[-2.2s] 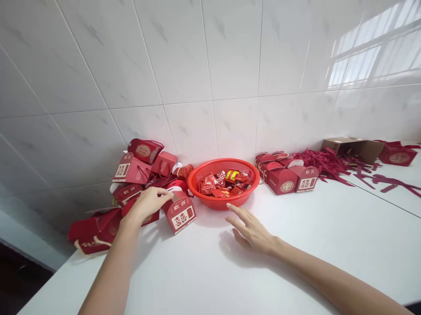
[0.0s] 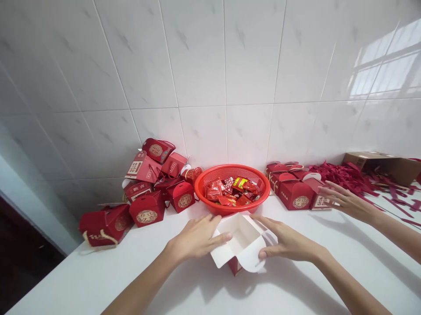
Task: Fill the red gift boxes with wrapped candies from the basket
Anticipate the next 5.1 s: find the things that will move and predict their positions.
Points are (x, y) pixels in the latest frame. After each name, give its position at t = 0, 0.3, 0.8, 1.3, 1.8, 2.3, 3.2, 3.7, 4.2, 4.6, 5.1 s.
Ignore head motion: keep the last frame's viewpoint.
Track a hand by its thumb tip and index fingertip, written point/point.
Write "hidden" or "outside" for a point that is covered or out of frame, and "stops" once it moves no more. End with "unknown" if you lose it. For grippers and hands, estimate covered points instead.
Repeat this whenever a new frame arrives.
left hand: (231, 229)/(223, 228) (226, 201)/(219, 212) (234, 210)/(235, 197) (230, 202)/(237, 202) (232, 207)/(240, 204) (234, 208)/(232, 205) (235, 190)/(233, 193) (233, 182)/(235, 180) (232, 179)/(235, 178) (238, 181)/(239, 185) (233, 176)/(233, 180)
right hand: (256, 256)/(245, 215) (258, 247)/(248, 213) (258, 232)/(248, 217) (259, 223)/(252, 220) (260, 216)/(256, 220) (262, 213)/(259, 217) (241, 176)/(241, 176) (240, 183)/(240, 171) (233, 189)/(236, 183) (236, 185)/(249, 183) (237, 184)/(238, 183)

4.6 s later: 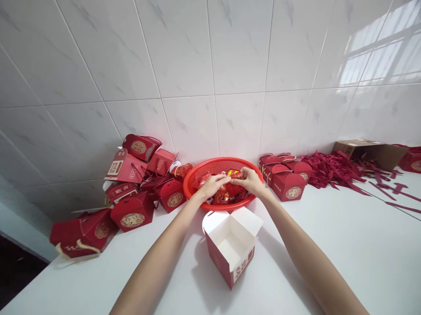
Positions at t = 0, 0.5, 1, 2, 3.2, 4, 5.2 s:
bunch of red and yellow wrapped candies: (233, 181) (228, 179) (232, 179) (237, 179) (247, 167) (246, 168) (232, 206)
red candy packet with pale label: hidden hidden hidden hidden hidden (229, 181) (228, 263)
left hand: (230, 177)/(231, 181) (225, 172)/(224, 176) (223, 168)/(222, 176) (225, 177)/(222, 169) (235, 203)/(241, 194) (232, 186)/(232, 184) (206, 241)/(210, 228)
right hand: (228, 181)/(242, 178) (229, 180)/(230, 179) (236, 182)/(231, 177) (233, 175)/(235, 173) (238, 166)/(240, 164) (239, 167)/(241, 163) (224, 211)/(218, 199)

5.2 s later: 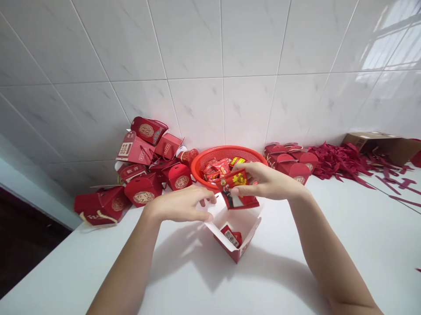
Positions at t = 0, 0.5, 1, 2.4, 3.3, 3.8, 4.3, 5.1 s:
red gift box with cream double-happiness label: (234, 232) (232, 231) (230, 235) (239, 231) (321, 180) (318, 175) (322, 175) (322, 175)
red gift box with round gold emblem and cord handles: (179, 178) (179, 178) (179, 178) (179, 178) (179, 178) (179, 178) (179, 178) (187, 208)
bunch of red and yellow wrapped candies: (237, 188) (232, 230) (232, 230) hidden hidden hidden hidden hidden
right hand: (230, 191)/(224, 181) (243, 203)/(239, 189) (258, 219)/(249, 206) (231, 245)/(237, 202) (316, 177)/(320, 167) (309, 168)/(317, 157) (318, 160)/(329, 151) (258, 203)/(255, 190)

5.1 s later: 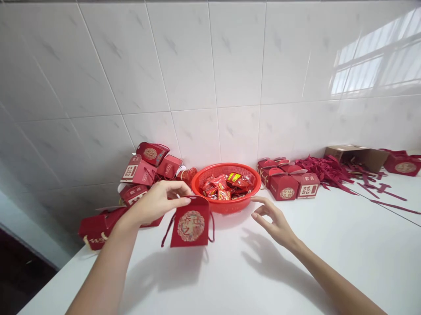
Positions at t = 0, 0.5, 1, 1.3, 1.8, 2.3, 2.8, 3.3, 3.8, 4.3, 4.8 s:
red gift box with round gold emblem and cord handles: (191, 223) (262, 240) (261, 241) (260, 244) (257, 249) (252, 247) (238, 228) (236, 235) stops
red and gold patterned candy packet: (224, 195) (224, 195) (224, 195) (224, 195) (224, 195) (224, 195) (224, 195) (224, 195) (224, 197) (228, 186) (225, 180)
left hand: (193, 201)/(189, 203) (242, 241)/(248, 248) (246, 259)/(250, 264) (261, 262)/(258, 268) (255, 261)/(252, 238) (248, 256)/(246, 218) (229, 232)/(226, 206) (211, 198)/(212, 193) (226, 201)/(224, 193) (227, 196)/(228, 180) (225, 189)/(225, 173)
right hand: (253, 213)/(250, 202) (259, 218)/(255, 218) (258, 222)/(260, 220) (255, 221)/(257, 227) (261, 224)/(253, 213) (272, 247)/(254, 217) (254, 227)/(247, 211) (260, 219)/(253, 210) (260, 214)/(255, 212) (261, 212)/(256, 210) (259, 197)/(256, 196)

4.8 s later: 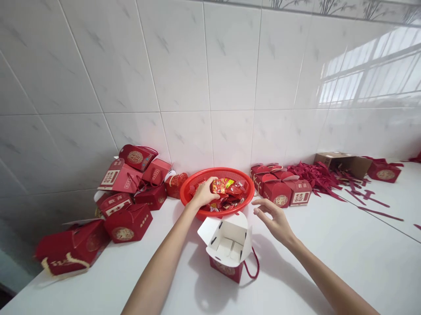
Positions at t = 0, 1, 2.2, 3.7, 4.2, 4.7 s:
red and gold patterned candy packet: (218, 186) (220, 206) (220, 206) (220, 206) (220, 206) hidden
left hand: (217, 197)/(218, 179) (220, 181)/(221, 186) (233, 202)/(235, 194) (223, 173)/(221, 171) (222, 167)/(221, 166) (233, 177)/(235, 175)

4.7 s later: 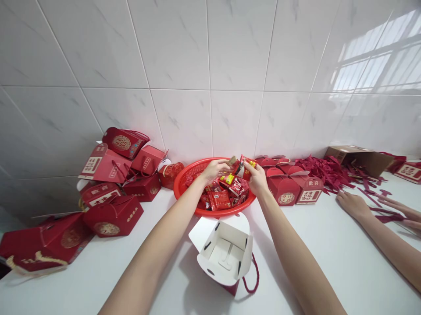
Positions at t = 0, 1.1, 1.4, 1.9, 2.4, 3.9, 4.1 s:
bunch of red, yellow and dark wrapped candies: (245, 167) (248, 175) (238, 191) (242, 201) (234, 212) (238, 211) (239, 208)
red and white candy packet: (236, 186) (222, 179) (215, 203) (200, 206) (206, 209) (223, 269) (223, 269)
left hand: (234, 170)/(236, 168) (214, 181)/(212, 180) (213, 206)/(213, 187) (209, 207)/(213, 205) (211, 207)/(212, 194) (208, 214)/(212, 209) (207, 224)/(209, 215)
right hand: (242, 161)/(243, 161) (245, 165)/(243, 164) (234, 177)/(231, 173) (233, 188)/(231, 184) (227, 214)/(233, 216) (231, 209)/(226, 205) (231, 203)/(227, 197)

